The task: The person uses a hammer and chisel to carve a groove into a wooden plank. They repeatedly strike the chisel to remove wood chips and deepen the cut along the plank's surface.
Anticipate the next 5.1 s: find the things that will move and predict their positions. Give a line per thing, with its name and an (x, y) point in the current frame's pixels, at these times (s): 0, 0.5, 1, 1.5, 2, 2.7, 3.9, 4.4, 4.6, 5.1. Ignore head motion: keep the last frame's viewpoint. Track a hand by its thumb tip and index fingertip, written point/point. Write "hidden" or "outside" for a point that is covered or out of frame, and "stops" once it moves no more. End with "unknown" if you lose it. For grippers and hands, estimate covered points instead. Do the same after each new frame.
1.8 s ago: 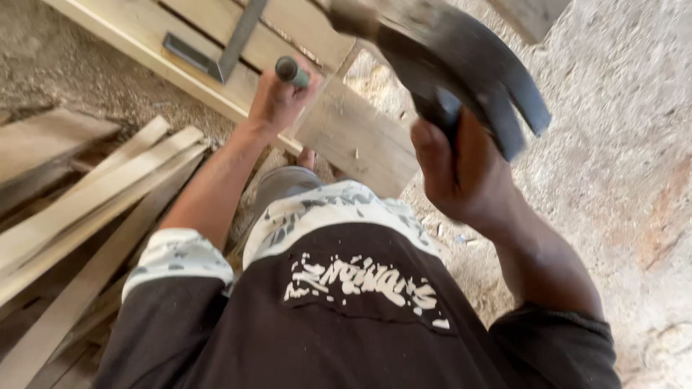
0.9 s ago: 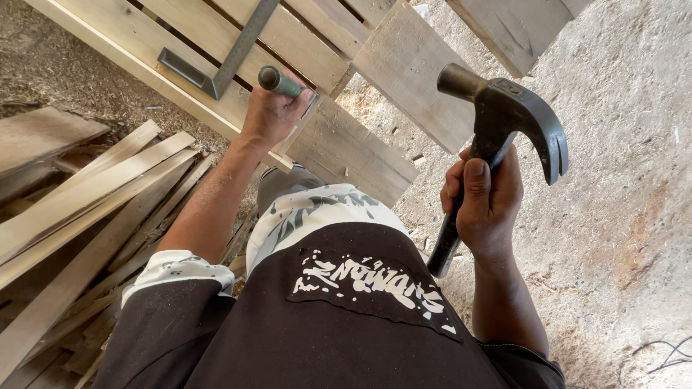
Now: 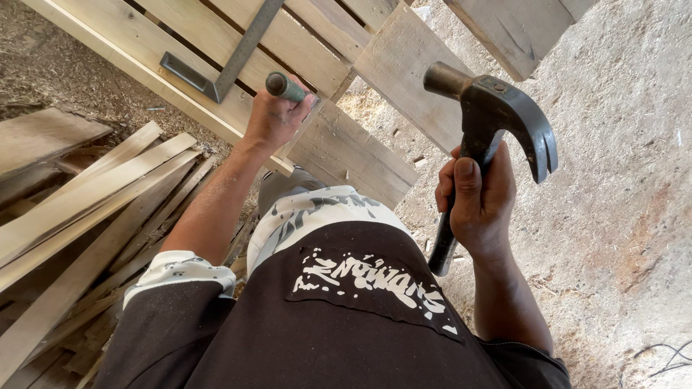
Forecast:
black claw hammer: (481, 132) (413, 117) (395, 97) (329, 102) (345, 88) (467, 92) (426, 104) (355, 127) (343, 101) (410, 81)
green-handled chisel: (292, 92) (301, 97) (302, 96) (303, 102) (305, 96) (295, 88) (307, 100) (309, 96) (309, 94) (311, 89)
left hand: (313, 97)/(306, 97) (317, 97)/(308, 100) (319, 95)/(310, 105) (317, 101)/(308, 111) (319, 98)/(314, 106) (316, 89)/(310, 90) (320, 98)/(308, 110) (324, 109)/(323, 98) (319, 99)/(319, 99) (320, 93)/(316, 97)
right hand: (469, 158)/(460, 157) (398, 163)/(414, 139) (322, 118)/(342, 103) (325, 127)/(351, 113) (359, 125)/(363, 100) (452, 125)/(454, 131) (417, 145)/(423, 135) (356, 142)/(371, 128) (347, 132)/(371, 121) (396, 122)/(400, 117)

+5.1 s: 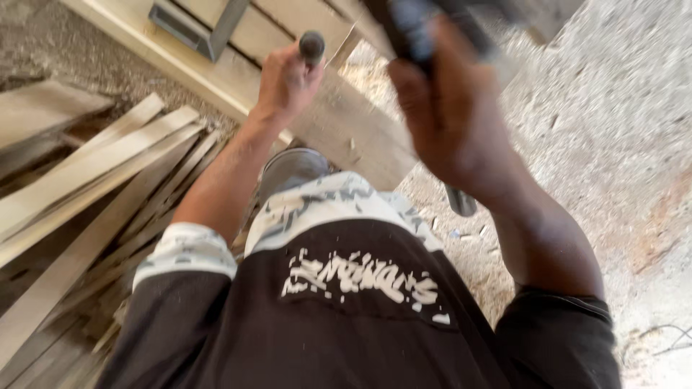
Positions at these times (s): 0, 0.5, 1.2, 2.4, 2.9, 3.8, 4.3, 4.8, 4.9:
black claw hammer: (416, 32) (499, 54) (477, 48) (401, 52) (447, 47) (426, 54) (355, 114) (342, 100) (412, 87)
green-handled chisel: (311, 51) (280, 63) (289, 67) (304, 63) (275, 72) (289, 77) (283, 80) (278, 83) (276, 84)
left hand: (321, 56)/(316, 60) (306, 65)/(294, 69) (312, 64)/(304, 69) (317, 64)/(313, 70) (297, 71)/(294, 72) (304, 76)/(298, 82) (309, 88)/(311, 87) (311, 83)/(318, 68) (305, 79)/(298, 77)
right hand: (400, 80)/(405, 77) (486, 86)/(466, 95) (466, 87)/(452, 90) (387, 96)/(392, 101) (433, 80)/(431, 85) (412, 97)/(413, 90) (368, 137)/(373, 116) (351, 132)/(366, 109) (390, 137)/(401, 132)

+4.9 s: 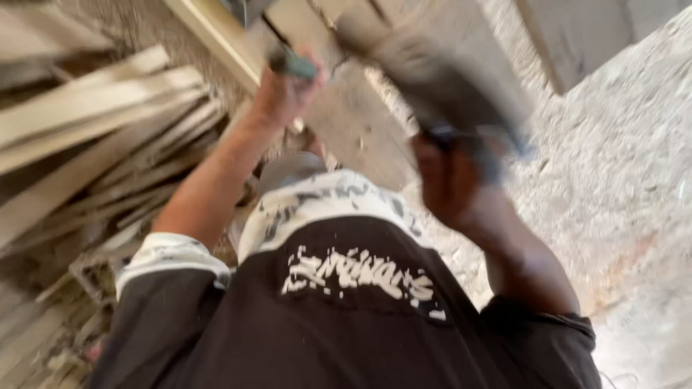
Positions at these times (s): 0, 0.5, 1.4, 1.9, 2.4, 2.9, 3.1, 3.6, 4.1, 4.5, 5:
black claw hammer: (441, 106) (446, 172) (413, 190) (413, 171) (414, 167) (421, 155) (419, 152) (418, 149) (416, 146) stops
green-handled chisel: (301, 68) (276, 51) (389, 128) (284, 5) (319, 26) (328, 23) (329, 24) (329, 23) (323, 33) (309, 33) (309, 31)
left hand: (331, 70)/(325, 66) (305, 75)/(303, 75) (375, 144)/(378, 137) (317, 23)/(307, 24) (346, 42)/(336, 31) (352, 39)/(340, 26) (354, 40)/(343, 29) (354, 43)/(341, 31) (351, 50)/(348, 38) (347, 45)/(347, 45) (351, 42)/(350, 41)
right hand: (408, 149)/(418, 147) (429, 176)/(430, 173) (399, 194)/(399, 203) (399, 176)/(401, 184) (400, 173)/(399, 178) (408, 162)/(406, 171) (408, 159)/(405, 169) (407, 158)/(405, 170) (403, 154)/(399, 164) (398, 148)/(398, 155) (399, 149)/(401, 148)

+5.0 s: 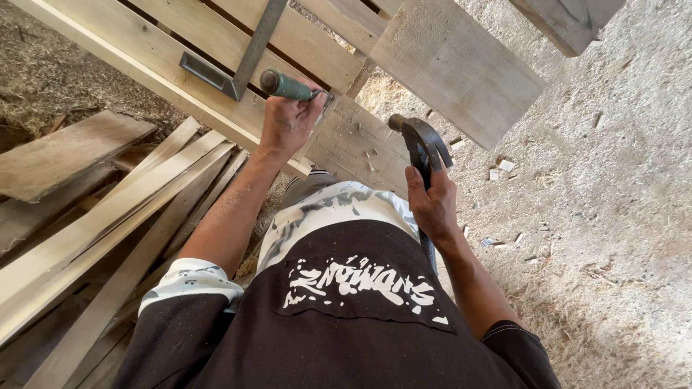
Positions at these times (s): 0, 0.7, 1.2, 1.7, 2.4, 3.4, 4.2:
black claw hammer: (423, 157) (422, 156) (387, 117) (343, 117) (437, 94) (440, 113) (436, 110)
green-handled chisel: (293, 90) (298, 91) (312, 91) (312, 94) (311, 99) (296, 97) (298, 98)
left hand: (333, 87)/(331, 86) (330, 95)/(326, 93) (338, 87)/(331, 98) (328, 105)/(325, 116) (335, 88)/(336, 95) (319, 102)/(316, 106) (322, 104)/(316, 111)
right hand: (409, 166)/(412, 164) (411, 170)/(413, 164) (388, 155)/(394, 141) (344, 131)/(359, 105) (424, 155)/(423, 151) (433, 142)/(431, 151) (427, 141)/(427, 149)

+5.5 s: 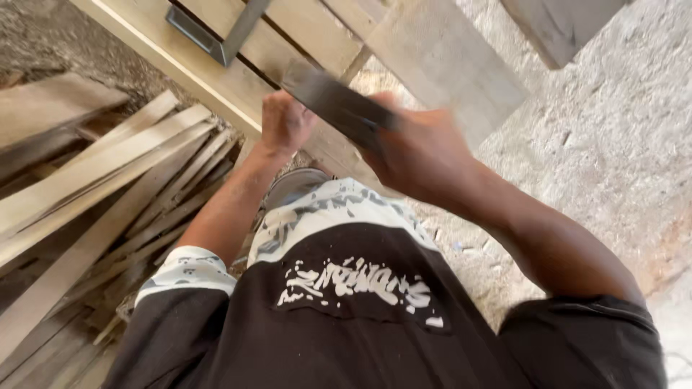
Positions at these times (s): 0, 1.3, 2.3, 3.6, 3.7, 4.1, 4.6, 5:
black claw hammer: (346, 111) (454, 114) (436, 104) (438, 101) (436, 102) (429, 106) (425, 106) (419, 107)
green-handled chisel: hidden (288, 83) (297, 87) (273, 84) (277, 85) (281, 84) stops
left hand: (318, 101)/(314, 102) (312, 90)/(307, 96) (314, 95)/(306, 107) (302, 91)/(302, 98) (309, 92)/(307, 95) stops
right hand: (335, 134)/(351, 106) (443, 140)/(433, 144) (423, 155)/(425, 147) (427, 136)/(423, 133) (423, 137)/(420, 137) (415, 138)/(415, 137) (410, 141)/(411, 142) (405, 145)/(407, 147)

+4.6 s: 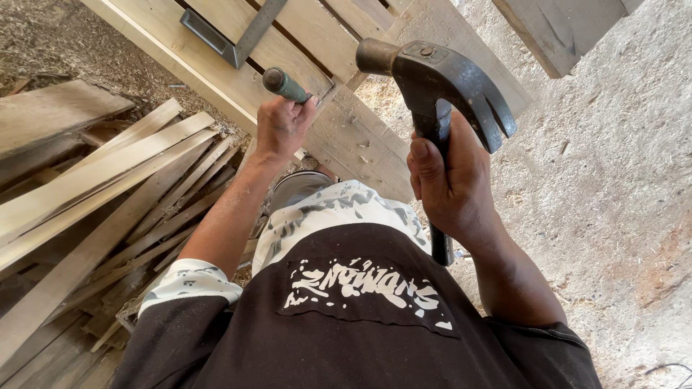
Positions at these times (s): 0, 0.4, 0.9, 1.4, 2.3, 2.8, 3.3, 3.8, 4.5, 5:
black claw hammer: (434, 108) (428, 109) (419, 112) (343, 131) (387, 131) (492, 144) (486, 146) (476, 142) (356, 119) (365, 110)
green-handled chisel: (290, 90) (292, 90) (302, 97) (311, 100) (328, 108) (296, 86) (304, 88) (306, 88) (327, 102) (330, 92)
left hand: (315, 98)/(309, 100) (315, 98)/(312, 98) (321, 101)/(312, 113) (318, 121)/(313, 116) (332, 102)/(327, 96) (322, 89)/(321, 90) (325, 90)/(320, 98) (324, 94)/(317, 100) (335, 109)/(326, 98) (333, 88)/(335, 89)
right hand: (420, 142)/(419, 144) (415, 146)/(415, 149) (400, 153)/(404, 153) (360, 160)/(375, 148) (382, 161)/(389, 159) (469, 170)/(465, 166) (465, 169)/(460, 167) (456, 170)/(455, 167) (366, 155)/(385, 150) (346, 142)/(362, 134)

